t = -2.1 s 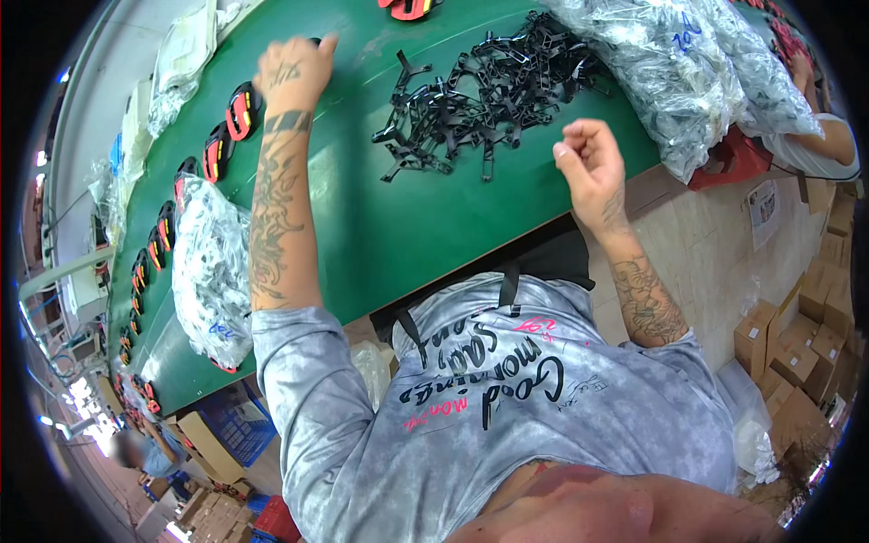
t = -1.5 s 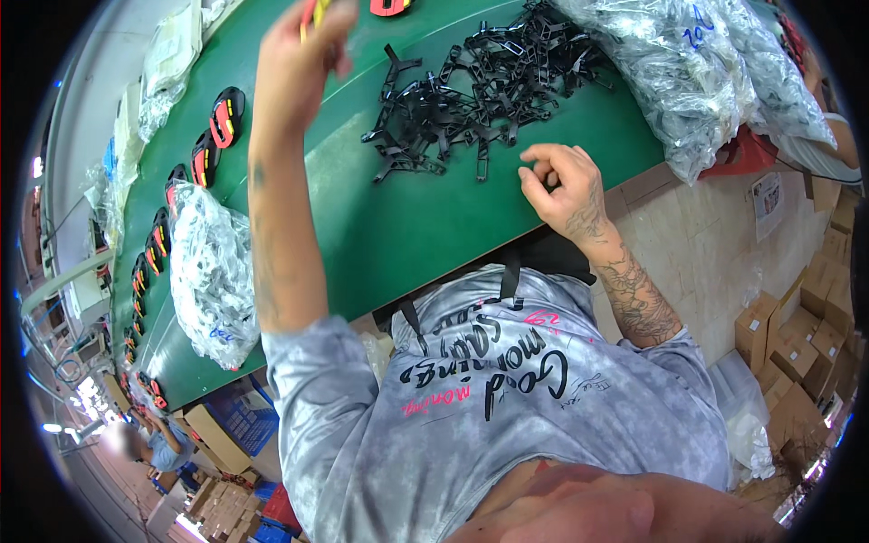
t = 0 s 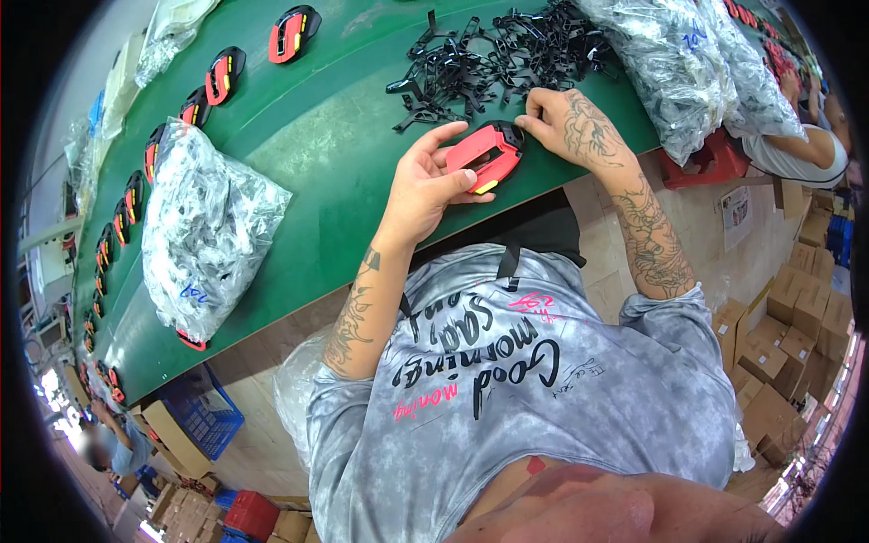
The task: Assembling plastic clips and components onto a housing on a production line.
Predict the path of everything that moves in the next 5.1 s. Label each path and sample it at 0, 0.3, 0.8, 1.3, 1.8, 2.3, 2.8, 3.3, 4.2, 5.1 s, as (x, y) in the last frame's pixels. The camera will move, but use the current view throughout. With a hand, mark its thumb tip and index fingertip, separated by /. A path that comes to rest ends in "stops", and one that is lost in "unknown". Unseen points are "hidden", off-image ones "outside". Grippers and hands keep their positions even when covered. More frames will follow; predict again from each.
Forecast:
red and black mouse housing: (482, 156) (482, 151) (483, 149) (481, 148) (476, 144) (482, 151) (452, 134) outside (265, 37) (265, 37)
red and black mouse housing: hidden hidden hidden hidden hidden hidden outside outside (482, 149) (487, 128)
black Y-shaped plastic clip: hidden hidden (489, 150) (488, 149) (489, 146) (484, 151) (466, 128) hidden hidden hidden
left hand: (474, 172)/(464, 127) (463, 167)/(465, 126) (462, 168)/(463, 127) (465, 165)/(463, 127) (464, 161)/(457, 125) (453, 161)/(454, 129) (451, 159)/(439, 101) outside (464, 172)/(454, 130) (466, 138)/(464, 105)
right hand: (527, 120)/(537, 115) (564, 84)/(577, 80) (512, 144)/(512, 145) (506, 145)/(511, 145) (473, 157)/(501, 102) (495, 155)/(501, 100) (497, 123)/(494, 95) (485, 58)/(482, 48) (468, 10)/outside (538, 60)/(535, 54)

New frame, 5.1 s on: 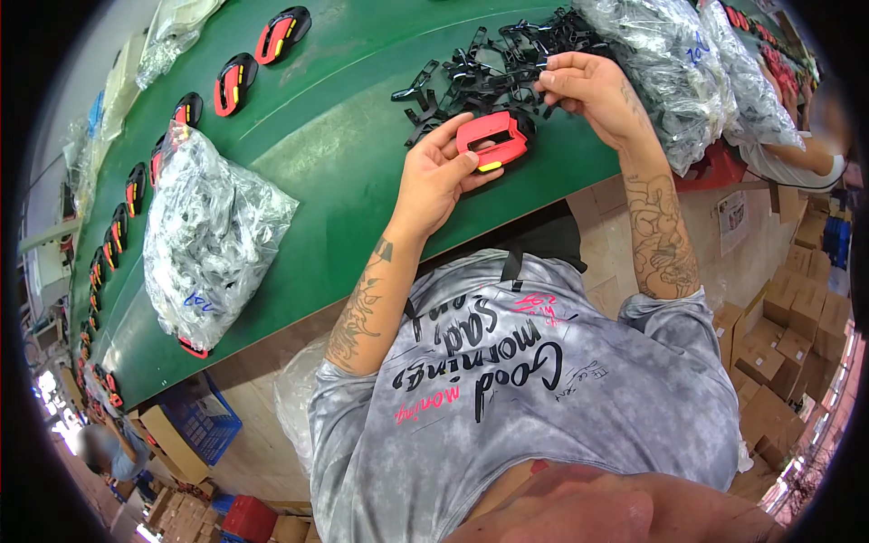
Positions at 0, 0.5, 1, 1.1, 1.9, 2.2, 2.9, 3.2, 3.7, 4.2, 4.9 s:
red and black mouse housing: (494, 140) (494, 141) (495, 143) (494, 145) (491, 156) (490, 159) (493, 164) (497, 157) (485, 148) (497, 167) (517, 167)
black Y-shaped plastic clip: (532, 77) (505, 140) (501, 148) (506, 147) (494, 150) (496, 151) (498, 164) (515, 158) (504, 146) (497, 151) (488, 159)
left hand: (474, 150)/(471, 116) (477, 156)/(470, 116) (475, 153)/(470, 122) (476, 157)/(470, 126) (472, 146)/(476, 124) (477, 147)/(482, 128) (484, 164)/(480, 133) (489, 167)/(482, 129) (474, 160)/(473, 125) (468, 169)/(467, 139) (459, 159)/(463, 128)
right hand: (546, 73)/(542, 67) (530, 138)/(533, 142) (506, 153)/(529, 118) (493, 163)/(519, 118) (500, 151)/(510, 120) (512, 149)/(506, 136) (507, 172)/(512, 152) (494, 169)/(515, 109) (483, 162)/(491, 116) (471, 174)/(481, 136) (496, 180)/(494, 131)

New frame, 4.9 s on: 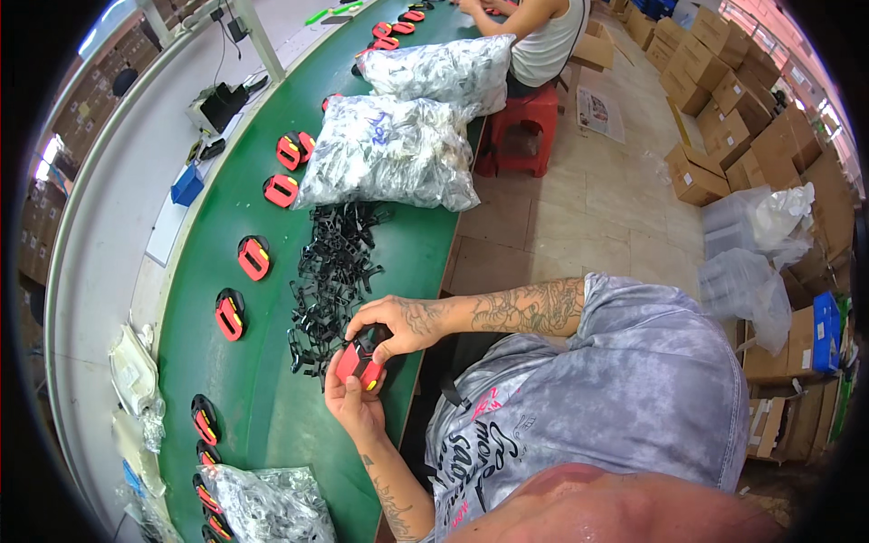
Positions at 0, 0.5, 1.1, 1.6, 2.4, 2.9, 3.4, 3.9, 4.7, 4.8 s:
red and black mouse housing: (364, 357) (344, 372) (213, 398) stops
red and black mouse housing: (230, 314) (230, 314) (218, 325) (364, 412) (359, 342) (357, 347) (359, 349) (376, 344) (220, 382) (220, 382)
red and black mouse housing: (254, 257) (254, 257) (254, 257) (254, 257) (254, 257) (254, 257) (254, 257) (254, 257) (254, 257) (240, 293)
black Y-shaped plastic clip: (365, 354) (343, 368) hidden hidden hidden hidden hidden hidden hidden hidden
black Y-shaped plastic clip: hidden hidden hidden (287, 364) (381, 338) (358, 340) (368, 341) (380, 341) hidden hidden
left hand: (350, 373)/(340, 349) (330, 387)/(309, 371) (232, 321)/(214, 338) (370, 418)/(347, 394) (373, 357)/(347, 336) (368, 361)/(346, 337) (369, 358)/(349, 339) (373, 361)/(357, 339) (243, 311)/(224, 336) (248, 300)/(228, 325)
right hand: (378, 363)/(351, 337) (365, 342)/(352, 323) (371, 317)/(363, 315) (294, 362)/(277, 363) (383, 332)/(385, 321) (362, 322)/(369, 320) (366, 334)/(364, 308) (380, 340)/(357, 311) (373, 271)/(367, 263) (370, 275)/(365, 268)

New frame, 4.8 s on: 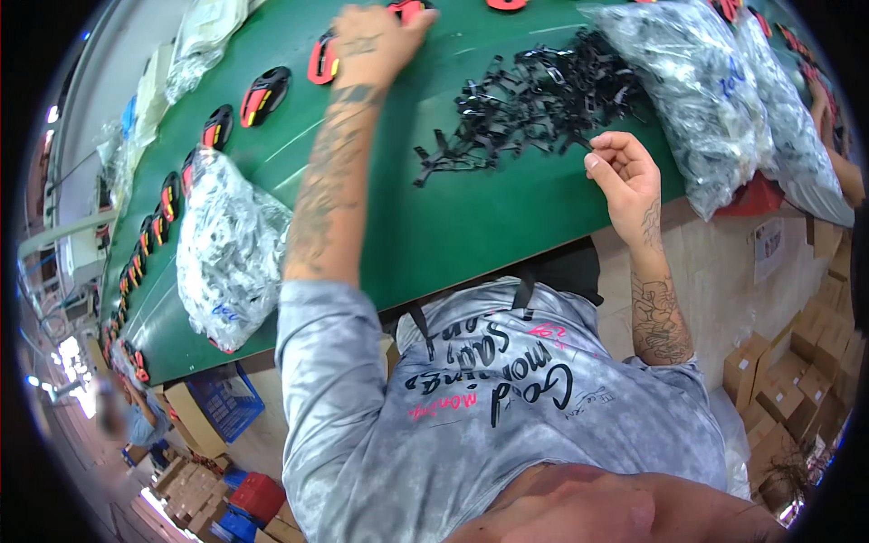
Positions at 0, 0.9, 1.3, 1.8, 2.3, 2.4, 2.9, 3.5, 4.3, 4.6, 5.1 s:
red and black mouse housing: (406, 14) (471, 230) (507, 185) (479, 183) (483, 188) (476, 186) (472, 200) (475, 207) (485, 174) (489, 155) (349, 31)
black Y-shaped plastic clip: hidden hidden hidden (556, 71) (509, 169) (503, 174) (494, 185) (493, 188) (476, 178) (482, 159) hidden
left hand: (417, 26)/(367, 30) (479, 256)/(477, 192) (501, 202)/(498, 154) (480, 205)/(476, 150) (482, 210)/(476, 151) (479, 206)/(473, 149) (476, 197)/(472, 153) (463, 197)/(470, 155) (484, 203)/(455, 139) (493, 183)/(457, 117) (362, 27)/(310, 15)
right hand: (587, 152)/(586, 137) (481, 78)/(486, 68) (482, 87)/(493, 82) (568, 69)/(542, 52) (535, 175)/(520, 154) (533, 181)/(519, 160) (525, 189)/(518, 166) (509, 200)/(510, 147) (495, 156)/(507, 120) (495, 107)/(509, 93) (458, 94)/(438, 79)

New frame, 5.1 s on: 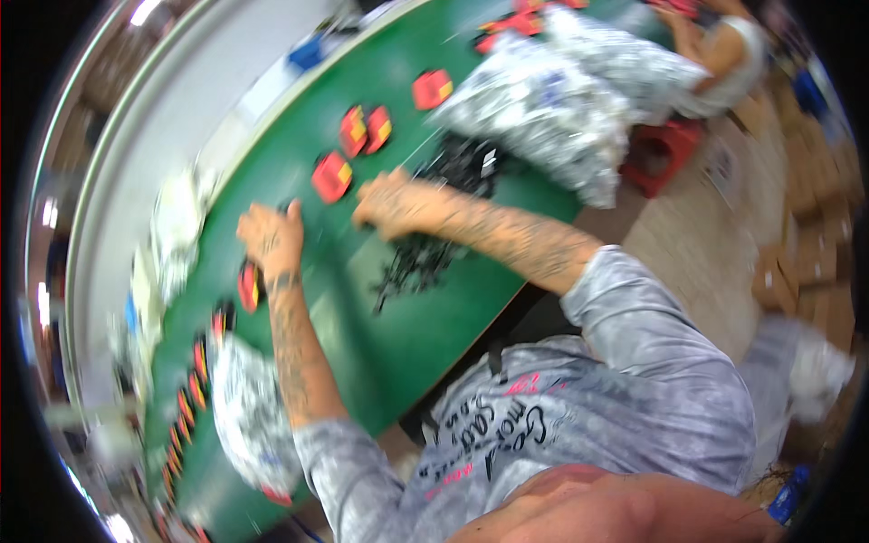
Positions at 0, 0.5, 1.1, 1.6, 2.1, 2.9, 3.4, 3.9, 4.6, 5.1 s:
red and black mouse housing: (284, 214) (262, 261) stops
red and black mouse housing: (331, 176) (309, 183) (425, 304) (420, 309) (419, 308) (417, 309) (254, 281) stops
red and black mouse housing: (354, 130) (354, 130) (354, 130) (354, 130) (354, 130) (354, 130) (341, 169) (298, 215) (434, 302) (426, 300)
black Y-shaped plastic clip: (361, 206) (357, 197) (447, 276) (438, 293) (442, 292) (421, 315) hidden hidden hidden hidden
black Y-shaped plastic clip: hidden hidden hidden hidden hidden hidden (457, 256) (457, 256) (473, 252) (425, 304)
left hand: (292, 206)/(251, 208) (312, 204)/(303, 191) (433, 310)/(414, 271) (438, 313)/(419, 274) (427, 308)/(413, 276) (419, 322)/(387, 293) (319, 157)/(292, 165) (324, 218)/(307, 202) (425, 322)/(414, 283) (432, 320)/(414, 283)
right hand: (381, 232)/(362, 226) (374, 214)/(365, 207) (456, 262)/(453, 261) (443, 280)/(452, 273) (436, 302)/(443, 257) (437, 290)/(433, 258) (500, 242)/(501, 232) (476, 263)/(464, 249) (478, 250)/(470, 242) (439, 292)/(447, 287)

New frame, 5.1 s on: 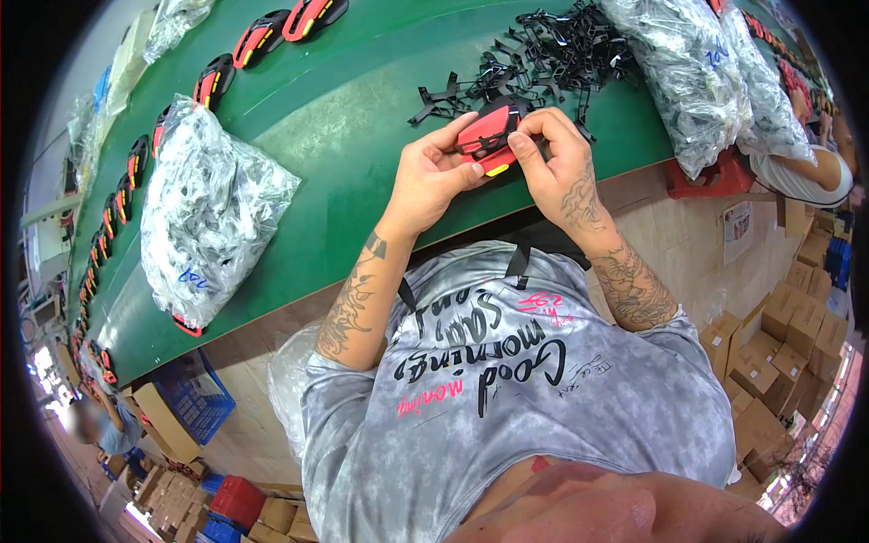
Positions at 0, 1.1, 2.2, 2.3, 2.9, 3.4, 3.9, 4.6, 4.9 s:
red and black mouse housing: (492, 137) (490, 128) (398, 18) outside outside stops
red and black mouse housing: outside outside outside outside outside (495, 130) (515, 137) (509, 128) (514, 127)
black Y-shaped plastic clip: hidden hidden (591, 120) (591, 120) (606, 121) (600, 85) (520, 142) (521, 134) (524, 133)
left hand: (482, 165)/(472, 117) (469, 151)/(465, 112) (407, 39)/(372, 9) (352, 8)/(308, 4) (410, 32)/outside (478, 153)/(479, 108) (501, 158)/(496, 104) (495, 145)/(487, 105) (496, 148)/(489, 106)
right hand: (515, 136)/(522, 137) (484, 143)/(509, 84) (610, 77)/(612, 53) (623, 90)/(625, 69) (587, 138)/(591, 129) (606, 79)/(585, 73) (542, 128)/(546, 134) (515, 133)/(551, 98) (509, 139)/(539, 91)

